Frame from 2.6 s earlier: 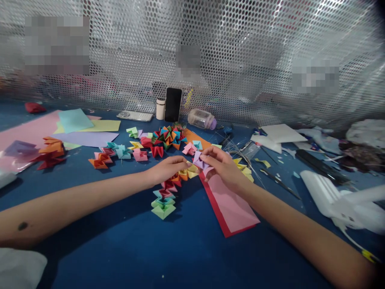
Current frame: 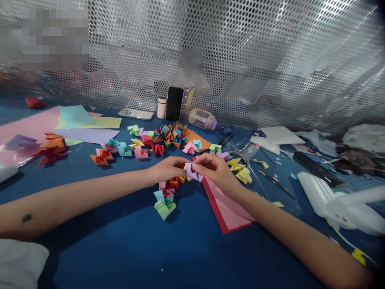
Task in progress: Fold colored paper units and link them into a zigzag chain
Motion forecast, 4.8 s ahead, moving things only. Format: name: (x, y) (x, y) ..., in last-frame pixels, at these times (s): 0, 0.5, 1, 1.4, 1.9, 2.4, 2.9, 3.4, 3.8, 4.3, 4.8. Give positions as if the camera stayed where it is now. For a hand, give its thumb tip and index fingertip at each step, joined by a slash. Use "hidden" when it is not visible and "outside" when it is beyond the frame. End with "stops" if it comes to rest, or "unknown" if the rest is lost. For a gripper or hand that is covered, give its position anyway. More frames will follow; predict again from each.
multicolored zigzag paper chain: (168, 189) (167, 189) (168, 189) (168, 189) (168, 185) (173, 193) (176, 194) (175, 194) (171, 191) (168, 188) (181, 191)
lilac folded paper unit: (193, 172) (195, 174) (194, 166) (193, 169) (193, 173) (195, 171) (196, 169) (197, 165) (191, 162) stops
left hand: (188, 176)/(194, 170) (193, 176)/(194, 171) (193, 173)/(195, 169) (188, 170)/(194, 165) (189, 165)/(190, 164) (189, 179)/(195, 168) (199, 177)/(195, 168) (198, 171)/(195, 165) (195, 159)/(191, 159) (195, 160)/(195, 164) (193, 178)/(195, 160)
right hand: (193, 166)/(193, 167) (193, 167)/(192, 168) (195, 160)/(195, 161) (193, 167)/(190, 162) (192, 172)/(190, 169) (194, 164)/(197, 164) (194, 159)/(198, 159) (200, 152)/(201, 153) (191, 173)/(192, 170) (193, 164)/(193, 166) (191, 165)/(194, 166)

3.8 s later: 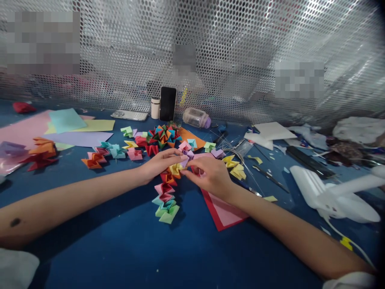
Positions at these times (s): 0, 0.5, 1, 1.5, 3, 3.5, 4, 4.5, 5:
multicolored zigzag paper chain: (165, 190) (163, 188) (176, 191) (180, 191) (175, 195) (177, 195) (177, 195) (177, 194) (178, 197)
left hand: (188, 158)/(185, 158) (188, 158)/(188, 163) (187, 176)/(189, 158) (188, 162)/(185, 158) (190, 165)/(183, 159) (191, 164)/(181, 156) (189, 161)/(186, 155) stops
right hand: (185, 171)/(186, 169) (186, 163)/(187, 165) (185, 164)/(188, 165) (185, 170)/(187, 169) (192, 171)/(186, 163) (188, 170)/(189, 160) (189, 170)/(191, 161) (191, 170)/(192, 162) (191, 167)/(190, 160)

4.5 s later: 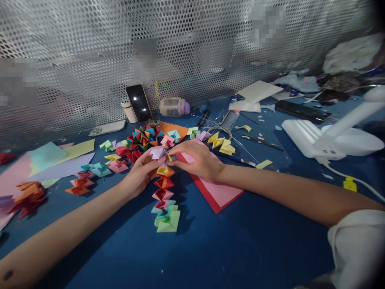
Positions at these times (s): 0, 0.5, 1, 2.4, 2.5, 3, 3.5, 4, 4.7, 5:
multicolored zigzag paper chain: (163, 193) (166, 195) (170, 187) stops
lilac folded paper unit: (158, 153) (163, 153) (162, 150) (164, 153) (165, 154) (167, 154) (169, 153) (168, 153) (170, 156) (170, 157)
left hand: (167, 159)/(165, 149) (167, 156)/(168, 156) (166, 159)/(168, 149) (166, 169)/(163, 153) (167, 169)/(165, 153) (166, 168)/(166, 153) (165, 167)/(168, 151) (165, 159)/(166, 151) (163, 157)/(167, 152) (163, 156)/(165, 153)
right hand: (171, 164)/(169, 156) (171, 161)/(166, 154) (169, 154)/(165, 144) (168, 152)/(172, 152) (168, 151)/(173, 151) (169, 159)/(171, 152) (169, 157)/(172, 154) (173, 158)/(172, 159) (176, 165)/(177, 170) (175, 166)/(180, 171)

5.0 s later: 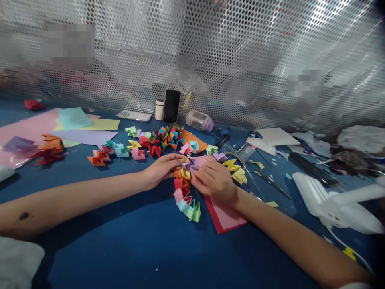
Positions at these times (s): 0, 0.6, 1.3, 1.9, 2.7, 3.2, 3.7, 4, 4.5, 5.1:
multicolored zigzag paper chain: (182, 191) (183, 191) (180, 193) (180, 194) (177, 192) stops
left hand: (184, 161)/(186, 159) (185, 159)/(187, 158) (189, 165)/(191, 161) (189, 165)/(192, 163) (187, 175)/(191, 162) (185, 177)/(191, 163) (187, 182)/(192, 167) (185, 181)/(193, 165) (186, 172)/(190, 161) (186, 173)/(188, 160)
right hand: (194, 175)/(196, 181) (194, 168)/(196, 171) (200, 166)/(193, 151) (195, 182)/(189, 170) (187, 176)/(185, 165) (188, 173)/(182, 166) (189, 173)/(185, 167) (189, 172)/(187, 167) (190, 171)/(186, 169) (192, 167)/(195, 172)

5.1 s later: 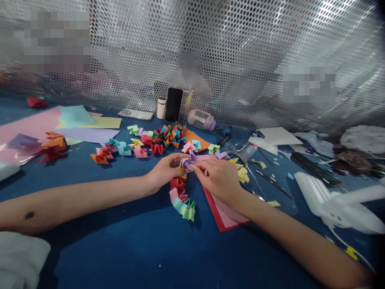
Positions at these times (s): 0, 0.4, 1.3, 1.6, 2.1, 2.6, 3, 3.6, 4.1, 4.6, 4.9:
multicolored zigzag paper chain: (178, 192) (179, 193) (183, 188) (188, 188) (198, 189) (198, 194) (197, 196) (205, 189) (197, 189) (198, 192) (198, 189)
lilac folded paper unit: (190, 163) (189, 163) (192, 153) (195, 153) (194, 152) (186, 155) (187, 155) (194, 152) (197, 153) (195, 156) (195, 153)
left hand: (189, 172)/(191, 159) (188, 175)/(188, 159) (190, 159)/(187, 153) (191, 158)/(183, 154) (189, 161)/(187, 155) (191, 165)/(184, 160) (191, 163)/(187, 159) (191, 166)/(190, 155) (193, 168)/(184, 156) (191, 166)/(183, 159) (191, 166)/(186, 160)
right hand: (195, 166)/(197, 171) (190, 168)/(191, 173) (194, 163)/(201, 156) (197, 160)/(202, 154) (197, 159)/(198, 151) (192, 166)/(190, 158) (195, 168)/(192, 164) (200, 157)/(201, 154) (194, 163)/(200, 155) (195, 163)/(196, 155) (196, 161)/(194, 154)

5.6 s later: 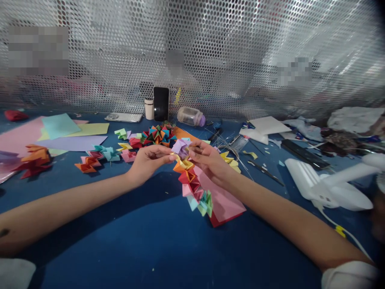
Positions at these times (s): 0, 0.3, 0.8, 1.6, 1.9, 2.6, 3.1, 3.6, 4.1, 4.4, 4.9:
multicolored zigzag paper chain: (191, 184) (191, 182) (192, 189) (190, 178) (191, 178) (184, 188) (171, 187) (181, 187) (186, 185) (181, 190) (179, 187)
left hand: (176, 159)/(173, 155) (176, 162)/(173, 155) (178, 164)/(176, 155) (176, 161)/(178, 152) (178, 166)/(179, 148) (180, 175)/(179, 148) (177, 168)/(177, 145) (178, 169)/(176, 144) (178, 166)/(180, 156) (177, 164)/(176, 161) (176, 162)/(176, 159)
right hand: (187, 155)/(190, 148) (185, 156)/(187, 152) (186, 159)/(183, 154) (192, 157)/(188, 159) (192, 159)/(189, 160) (188, 165)/(187, 167) (190, 163)/(185, 161) (192, 160)/(190, 161) (189, 160)/(188, 158) (187, 166)/(184, 161) (186, 161)/(191, 159)

